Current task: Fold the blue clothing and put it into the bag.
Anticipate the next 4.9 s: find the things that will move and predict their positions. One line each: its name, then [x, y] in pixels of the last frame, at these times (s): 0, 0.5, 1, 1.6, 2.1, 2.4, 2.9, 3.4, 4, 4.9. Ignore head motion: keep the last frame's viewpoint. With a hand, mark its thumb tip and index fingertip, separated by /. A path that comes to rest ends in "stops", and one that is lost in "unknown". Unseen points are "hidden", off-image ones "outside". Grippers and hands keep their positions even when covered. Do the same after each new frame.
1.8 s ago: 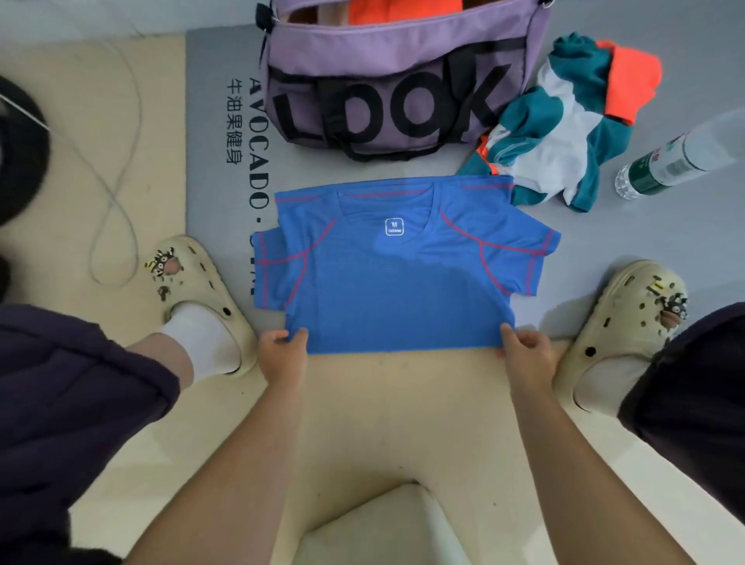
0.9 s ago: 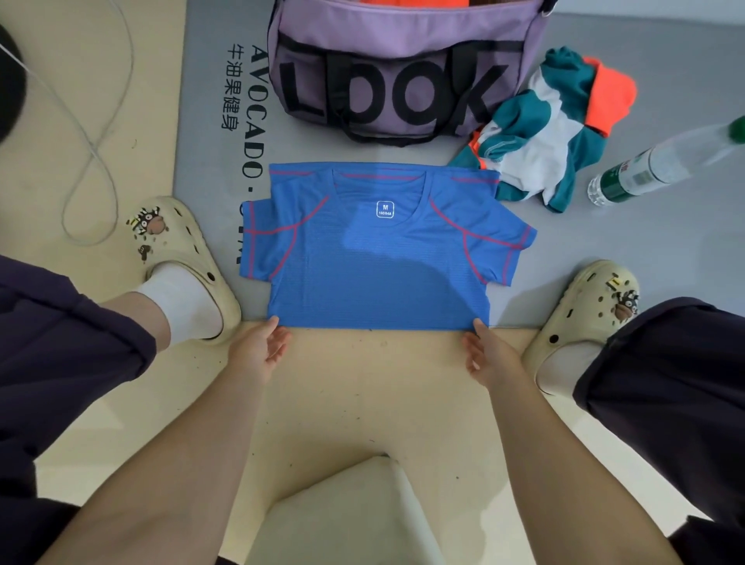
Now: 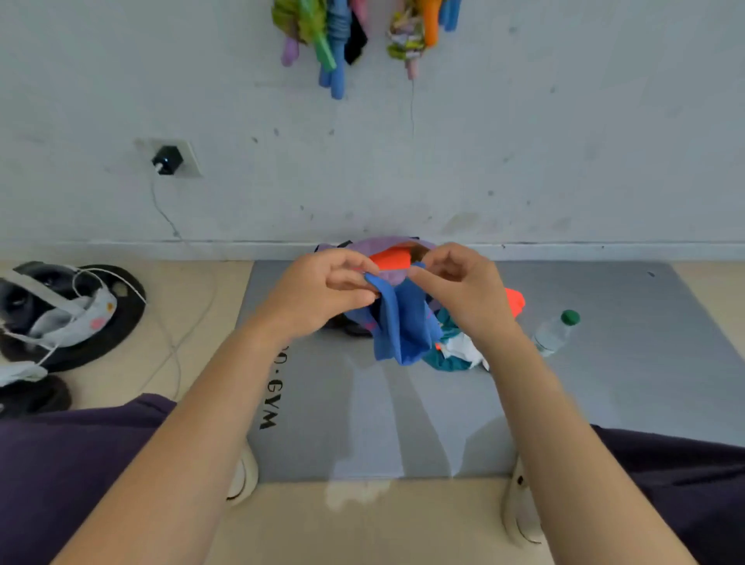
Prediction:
blue T-shirt: [402, 319] [391, 397] [401, 369] [388, 394] [359, 353] [348, 360] [361, 328] [359, 370] [380, 346] [380, 395]
left hand: [372, 296]/[376, 274] [389, 280]/[398, 269] [406, 307]/[403, 294] [393, 288]/[390, 281] [339, 267]/[338, 260] [305, 273]/[304, 268] [301, 280]/[298, 279] [298, 275]/[296, 274] [312, 286]/[314, 284] [343, 448]/[334, 442]
right hand: [410, 271]/[423, 272] [411, 272]/[410, 271] [420, 294]/[407, 292] [388, 313]/[407, 283] [410, 346]/[412, 341] [433, 336]/[433, 338] [462, 312]/[446, 310] [428, 313]/[423, 320] [453, 305]/[461, 308] [421, 450]/[421, 444]

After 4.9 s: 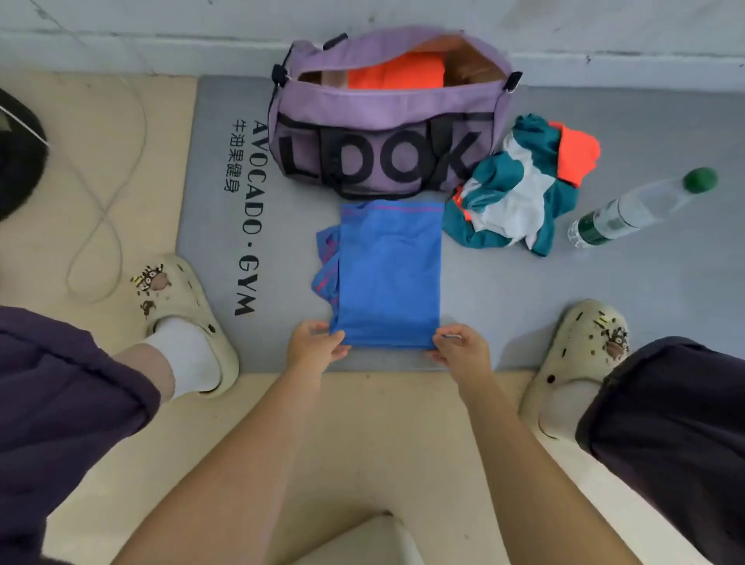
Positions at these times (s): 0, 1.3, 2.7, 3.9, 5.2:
blue T-shirt: [388, 275] [378, 301] stops
left hand: [340, 338]/[328, 331] [362, 279]/[357, 248] [313, 306]/[309, 322] [307, 298]/[303, 296] [336, 292]/[340, 265]
right hand: [438, 344]/[439, 340] [392, 278]/[402, 245] [355, 301]/[366, 263] [359, 294]/[359, 300] [363, 281]/[360, 287]

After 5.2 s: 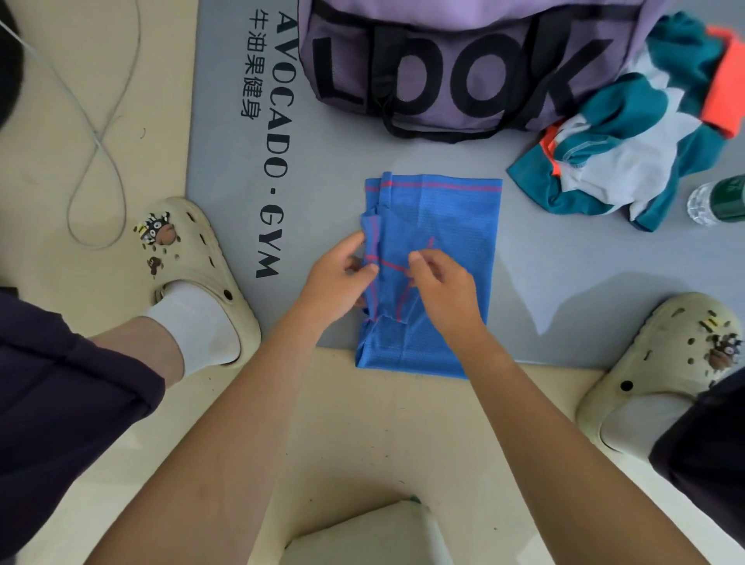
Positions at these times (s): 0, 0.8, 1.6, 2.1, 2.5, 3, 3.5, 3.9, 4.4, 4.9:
blue T-shirt: [426, 275] [428, 275] [430, 283] [440, 244] [429, 222] [433, 224] [442, 241] [463, 155] outside outside
left hand: [376, 265]/[384, 233] [374, 340]/[355, 359] [384, 358]/[373, 357] [399, 236]/[399, 231] [384, 169]/[373, 169] [398, 245]/[375, 237] [407, 229]/[390, 240] [406, 115]/[410, 119] outside outside
right hand: [411, 255]/[406, 260] [473, 354]/[487, 363] [478, 381]/[486, 385] [509, 236]/[512, 232] [497, 188]/[501, 189] [476, 248]/[488, 262] [500, 260]/[503, 270] [539, 131]/[524, 147] outside outside

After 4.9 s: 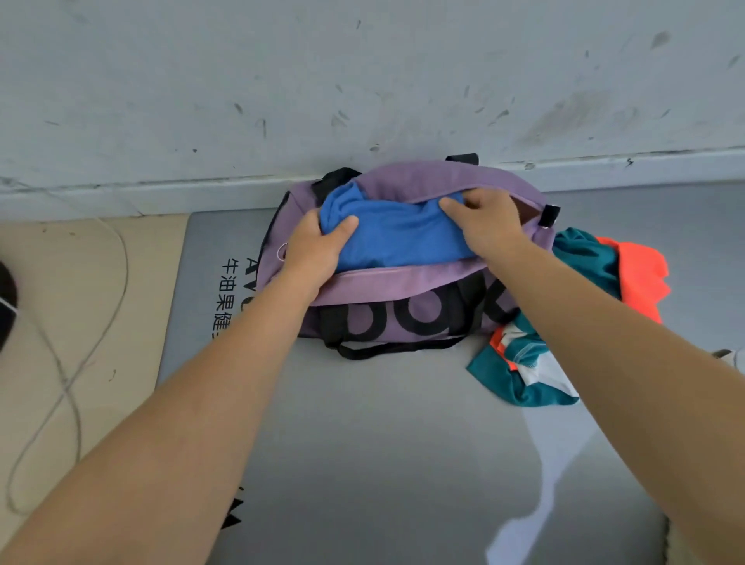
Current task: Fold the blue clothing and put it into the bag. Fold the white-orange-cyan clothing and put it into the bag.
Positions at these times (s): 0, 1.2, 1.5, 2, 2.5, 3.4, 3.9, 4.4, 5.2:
white, orange and cyan zip shirt: [565, 320] [565, 320] [569, 349] [437, 494] [380, 520] hidden hidden hidden hidden
left hand: [354, 214]/[340, 210] [471, 287]/[460, 284] [534, 390]/[513, 368] [372, 465]/[357, 472] [480, 548]/[430, 486] unknown
right hand: [444, 198]/[462, 221] [555, 334]/[598, 303] [541, 379]/[556, 389] [527, 479]/[537, 495] [434, 504]/[425, 505] unknown

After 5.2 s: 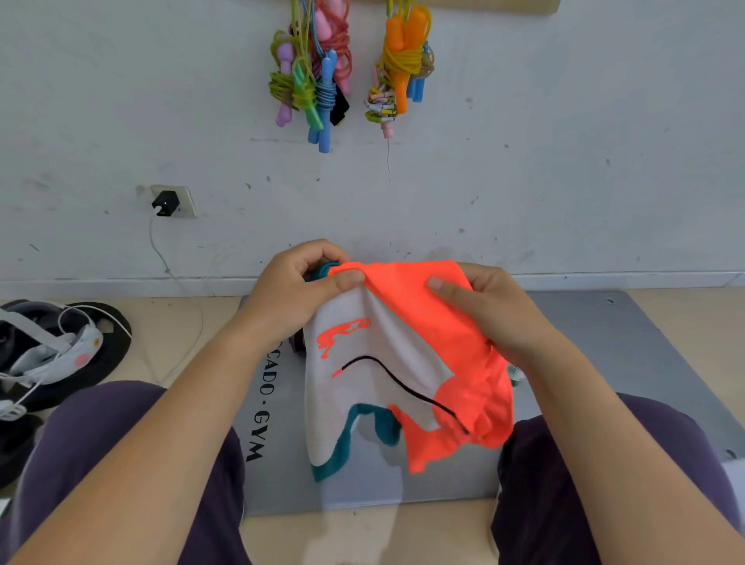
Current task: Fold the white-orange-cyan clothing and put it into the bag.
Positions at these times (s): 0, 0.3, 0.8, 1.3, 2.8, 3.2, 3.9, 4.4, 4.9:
white, orange and cyan zip shirt: [396, 363] [386, 387] [368, 356] [394, 411] [354, 359] [373, 361] [378, 405] [379, 390] [375, 382]
left hand: [362, 273]/[353, 271] [414, 341]/[385, 354] [350, 267]/[337, 281] [406, 341]/[372, 333] [356, 276]/[355, 255] [323, 258]/[320, 277] [323, 370]/[295, 372] [333, 363]/[313, 357] [315, 303]/[313, 302]
right hand: [427, 281]/[415, 284] [401, 289]/[383, 290] [422, 281]/[423, 292] [399, 289]/[401, 292] [410, 283]/[403, 290] [452, 262]/[445, 288] [435, 324]/[432, 337] [448, 327]/[436, 329] [469, 318]/[452, 312]

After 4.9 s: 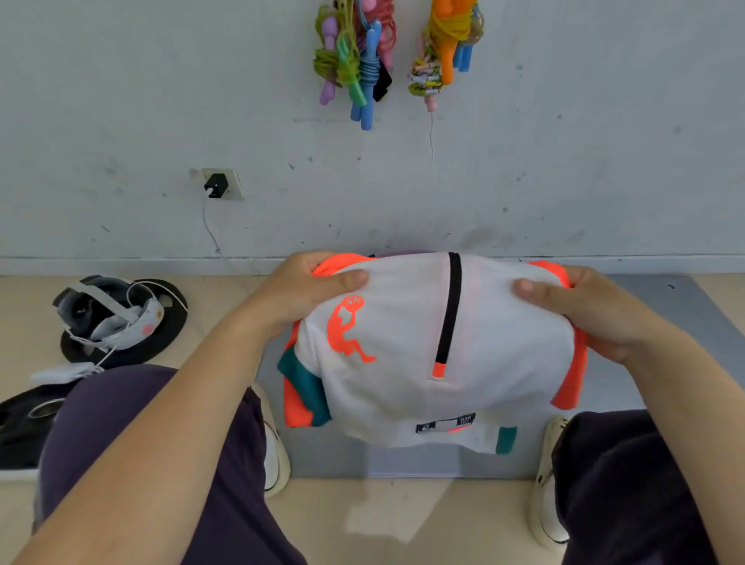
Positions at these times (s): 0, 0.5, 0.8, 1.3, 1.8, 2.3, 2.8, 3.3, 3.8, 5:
white, orange and cyan zip shirt: [425, 350] [474, 398] [486, 396] [421, 497] [421, 494] [408, 436] [407, 447] stops
left hand: [364, 275]/[361, 275] [365, 240]/[379, 187] [372, 211]/[380, 187] [357, 397]/[349, 386] [362, 403]/[353, 408] [358, 396]/[348, 381] [318, 440]/[314, 455] [416, 428]/[409, 397] [427, 434]/[413, 397] [321, 417]/[307, 425]
right hand: [521, 291]/[502, 287] [604, 286]/[563, 245] [608, 173]/[572, 159] [461, 399]/[466, 391] [457, 413]/[466, 413] [454, 403]/[468, 391] [473, 439]/[487, 452] [489, 388]/[484, 408] [490, 381]/[497, 392] [382, 450]/[388, 410]

